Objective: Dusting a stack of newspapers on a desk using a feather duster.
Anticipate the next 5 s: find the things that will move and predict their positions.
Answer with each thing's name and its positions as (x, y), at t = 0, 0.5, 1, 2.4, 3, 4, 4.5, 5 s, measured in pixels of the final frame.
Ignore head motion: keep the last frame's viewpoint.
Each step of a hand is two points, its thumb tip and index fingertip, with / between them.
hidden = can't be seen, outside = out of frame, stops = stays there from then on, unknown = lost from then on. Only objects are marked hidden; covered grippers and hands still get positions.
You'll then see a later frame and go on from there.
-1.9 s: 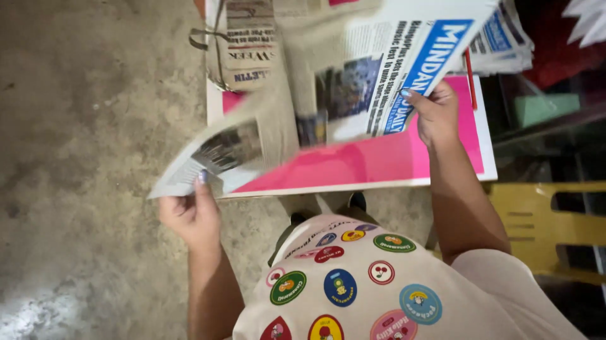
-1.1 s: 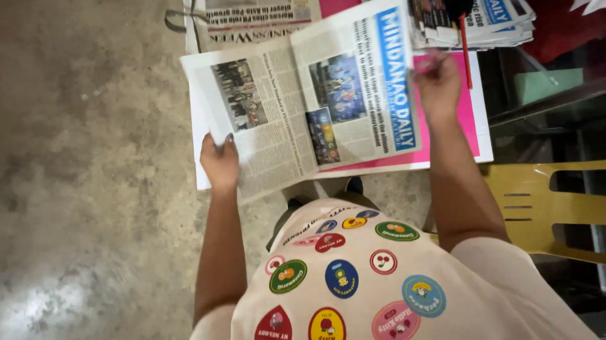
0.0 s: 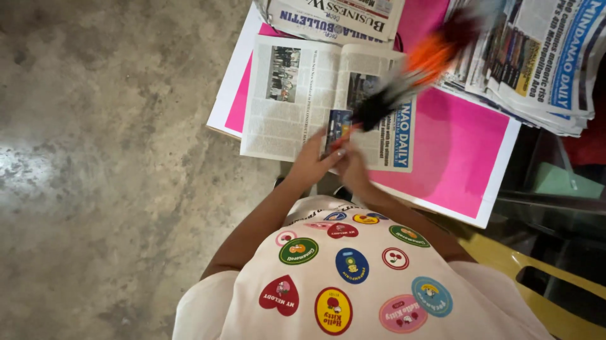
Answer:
Mindanao Daily newspaper: (329, 104) (329, 104) (329, 104) (329, 104) (329, 104) (301, 74) (262, 101) (396, 90)
multicolored feather duster: (398, 90) (332, 156) (325, 136) (345, 139) (378, 129) (426, 88) (395, 70) (395, 70)
left hand: (346, 153)/(327, 129) (286, 193)/(288, 180) (273, 178)/(278, 163) (318, 175)/(328, 156) (320, 175)/(331, 155) (256, 144)/(251, 143) (227, 165)/(216, 152) (265, 103)/(260, 72)
right hand: (346, 145)/(339, 143) (348, 160)/(356, 148) (355, 160)/(355, 137) (355, 186)/(358, 188) (385, 179)/(387, 183) (407, 140)/(408, 132) (360, 145)/(362, 142) (409, 115)/(413, 99)

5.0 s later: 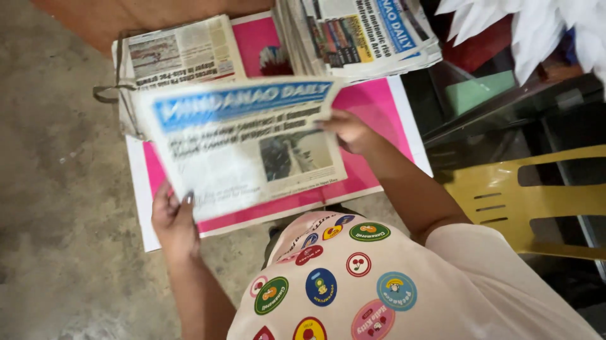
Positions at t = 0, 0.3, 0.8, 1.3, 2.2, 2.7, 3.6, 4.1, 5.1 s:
Mindanao Daily newspaper: (248, 146) (330, 50) (336, 10) stops
multicolored feather duster: (276, 68) (276, 68) (276, 68) (276, 68) (276, 68) (311, 99) (338, 107) (274, 167) (363, 111)
BusinessWeek newspaper: (180, 57) (180, 57) (180, 57) (136, 53) (164, 150) (219, 168) (273, 152) (293, 129) (293, 129)
left hand: (190, 198)/(168, 179) (243, 172)/(238, 158) (266, 216)/(264, 207) (252, 226)/(249, 219) (247, 200)/(242, 208) (236, 214)/(244, 223) (234, 166)/(217, 153) (278, 205)/(269, 183) (277, 190)/(278, 178)
right hand: (318, 127)/(314, 111) (374, 91)/(375, 84) (334, 89)/(338, 99) (232, 68)/(224, 60) (209, 176)/(204, 174) (331, 157)/(344, 146) (359, 170)/(356, 163) (334, 208)/(326, 192) (391, 171)/(391, 157)

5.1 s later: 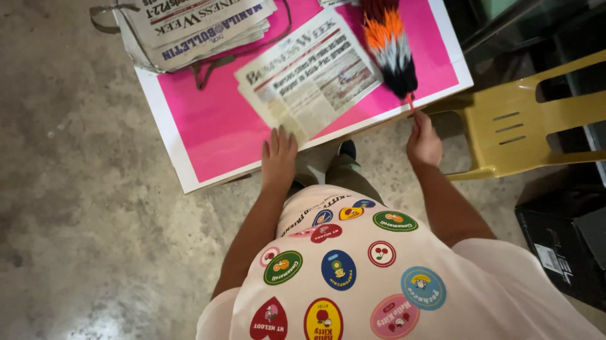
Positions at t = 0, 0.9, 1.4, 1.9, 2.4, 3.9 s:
multicolored feather duster: (394, 57) (393, 71) (348, 82) (347, 94) (350, 30) (179, 158)
BusinessWeek newspaper: (311, 79) (303, 95) (317, 96) (317, 96) (317, 96) (308, 140)
left hand: (291, 148)/(292, 135) (277, 131)/(258, 112) (307, 159)/(293, 134) (305, 153)/(295, 132) (327, 147)/(300, 124) (249, 129)/(252, 131)
right hand: (415, 127)/(416, 112) (406, 144)/(409, 138) (404, 137)/(391, 119) (407, 142)/(390, 124) (385, 114)/(381, 96) (322, 198)/(310, 196)

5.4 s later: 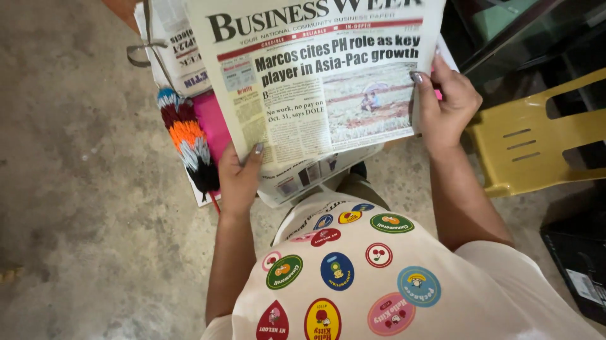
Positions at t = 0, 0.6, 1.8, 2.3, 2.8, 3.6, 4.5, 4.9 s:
multicolored feather duster: (195, 154) (195, 154) (195, 154) (195, 154) (195, 154) (298, 147) (219, 164) (252, 102)
BusinessWeek newspaper: (322, 85) (308, 69) (307, 80) (306, 73) (315, 76) (302, 75) stops
left hand: (258, 150)/(258, 137) (317, 131)/(278, 89) (164, 117)/(165, 117) (292, 144)/(272, 121) (223, 201)/(191, 205) (274, 207)/(273, 203) (213, 226)/(213, 220) (220, 159)/(222, 156)
right hand: (419, 77)/(435, 52) (376, 95)/(367, 78) (456, 2)/outside outside outside (316, 166)/(315, 152) (313, 166)/(307, 146) (312, 168)/(306, 147)

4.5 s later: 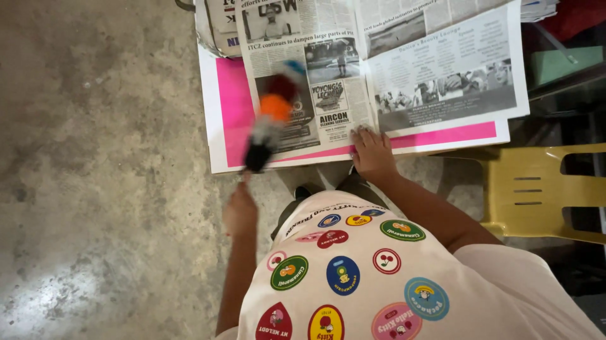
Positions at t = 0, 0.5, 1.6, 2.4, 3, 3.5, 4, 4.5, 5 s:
multicolored feather duster: (265, 132) (309, 74) (425, 77) (394, 119) (396, 131) (400, 93) (390, 51) outside outside
BusinessWeek newspaper: (365, 59) (365, 59) (365, 59) (336, 76) (329, 83) (329, 83) (329, 83) (329, 83) (325, 87)
left hand: (243, 193)/(243, 187) (264, 128)/(265, 125) (331, 147)/(333, 130) (232, 145)/(217, 141) (332, 148)/(323, 121) (334, 150)/(324, 122) (334, 160)/(322, 132) (366, 180)/(365, 146) (342, 171)/(342, 167)
right hand: (352, 154)/(351, 133) (351, 157)/(350, 134) (338, 139)/(332, 136) (401, 171)/(400, 162) (414, 186)/(406, 173) (410, 166)/(405, 148) (402, 118)/(397, 104) (482, 47)/(480, 16) (438, 104)/(439, 97)

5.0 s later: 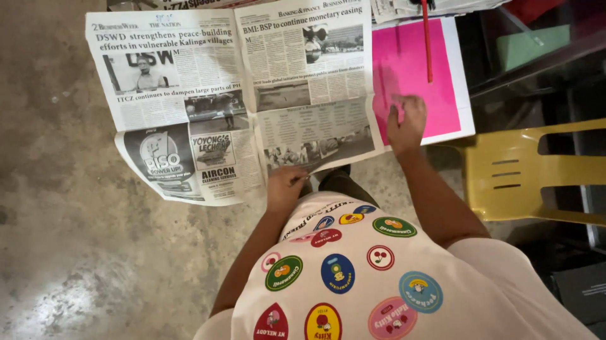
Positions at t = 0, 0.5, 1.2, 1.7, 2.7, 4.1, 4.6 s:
multicolored feather duster: (425, 14) (425, 14) (425, 14) (425, 14) (425, 14) outside (385, 61)
BusinessWeek newspaper: (251, 109) (251, 109) (285, 94) (304, 87) (279, 111) (321, 106) (321, 106)
left hand: (306, 178)/(306, 174) (290, 177)/(277, 181) (238, 163)/(239, 162) (261, 164)/(261, 163) (309, 147)/(313, 117) (332, 165)/(324, 140) (293, 195)/(289, 178)
right hand: (394, 106)/(394, 98) (384, 87)/(372, 90) (422, 58)/(418, 53) (447, 28)/(448, 25) (286, 84)/(293, 88) (507, 11)/(491, 12) (374, 116)/(377, 108)

